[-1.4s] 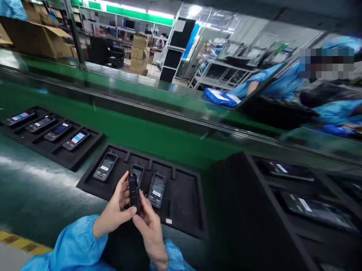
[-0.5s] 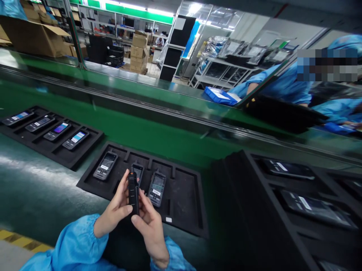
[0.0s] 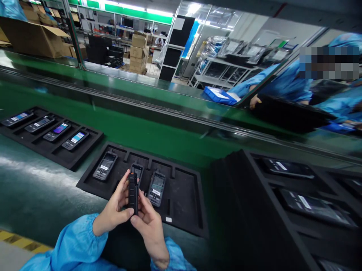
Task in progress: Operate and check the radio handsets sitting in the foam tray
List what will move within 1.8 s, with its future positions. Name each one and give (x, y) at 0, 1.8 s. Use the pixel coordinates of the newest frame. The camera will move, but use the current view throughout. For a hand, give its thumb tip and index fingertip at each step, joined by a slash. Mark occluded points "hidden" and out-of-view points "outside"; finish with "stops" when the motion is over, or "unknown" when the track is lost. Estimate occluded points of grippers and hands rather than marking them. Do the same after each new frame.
black radio handset: (133, 193) (136, 199)
left hand: (131, 208)/(126, 171) (130, 195)/(127, 172)
right hand: (128, 218)/(138, 191) (144, 209)/(134, 197)

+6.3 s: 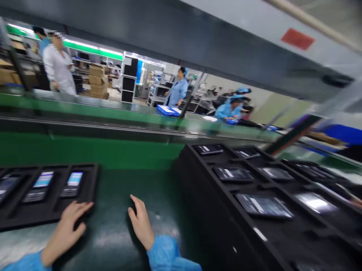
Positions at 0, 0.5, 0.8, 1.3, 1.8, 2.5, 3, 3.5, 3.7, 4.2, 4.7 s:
black foam tray with four radio handsets: (28, 194) (85, 211) (117, 210) stops
left hand: (82, 224)/(90, 209) (120, 243)/(129, 239) (53, 228)/(56, 212) (68, 235)/(66, 228) (63, 239)/(66, 228) (64, 238)/(68, 227) (66, 232)/(68, 225) (77, 214)/(74, 203) (73, 214)/(69, 200) (72, 214)/(69, 201) (69, 214)/(67, 201)
right hand: (131, 210)/(128, 198) (140, 207)/(143, 192) unknown

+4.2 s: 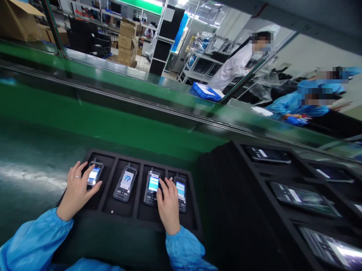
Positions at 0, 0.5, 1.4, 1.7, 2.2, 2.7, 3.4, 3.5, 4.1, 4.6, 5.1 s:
left hand: (97, 178)/(95, 166) (94, 177)/(93, 166) (91, 181)/(92, 175) (90, 182)/(92, 177) (89, 181)/(90, 177) (88, 181)/(88, 176) (87, 180)/(88, 176) (87, 180)/(89, 176) (103, 190)/(107, 185) (118, 202)/(125, 188) (117, 202)/(122, 189)
right hand: (160, 189)/(158, 179) (158, 205)/(154, 198) (158, 204)/(155, 197) (159, 204)/(154, 197) (160, 193)/(162, 180) (158, 189)/(156, 179) (162, 192)/(155, 185) (160, 192)/(154, 186) (187, 211)/(183, 201) (182, 211)/(178, 202) (182, 210)/(177, 201)

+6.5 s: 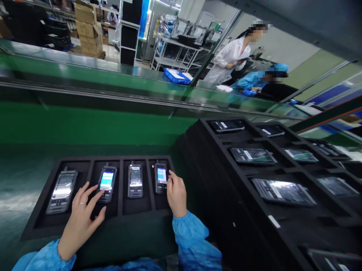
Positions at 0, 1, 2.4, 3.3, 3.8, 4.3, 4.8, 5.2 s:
left hand: (100, 203)/(104, 192) (107, 205)/(110, 192) (106, 203)/(106, 187) (103, 201)/(105, 186) (73, 189)/(59, 181) (78, 184)/(68, 173) stops
right hand: (171, 179)/(167, 170) (169, 180)/(166, 174) (120, 180)/(115, 173) (120, 182)/(114, 180) (122, 180)/(116, 176) (122, 179)/(116, 176) (116, 189)/(110, 191) (114, 190)/(111, 191)

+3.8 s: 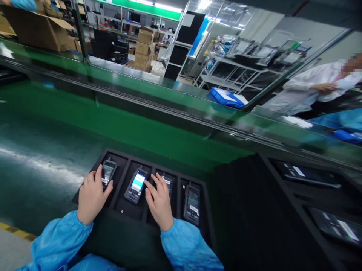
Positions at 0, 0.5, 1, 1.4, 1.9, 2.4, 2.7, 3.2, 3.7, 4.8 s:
left hand: (108, 178)/(99, 166) (111, 175)/(105, 162) stops
right hand: (149, 188)/(143, 181) (149, 187)/(143, 181) (140, 194)/(135, 193) (140, 194)/(136, 194) (141, 195)/(136, 194) (141, 189)/(142, 178) (147, 189)/(144, 181) (145, 191)/(140, 184) (149, 189)/(143, 184) (149, 189)/(144, 185)

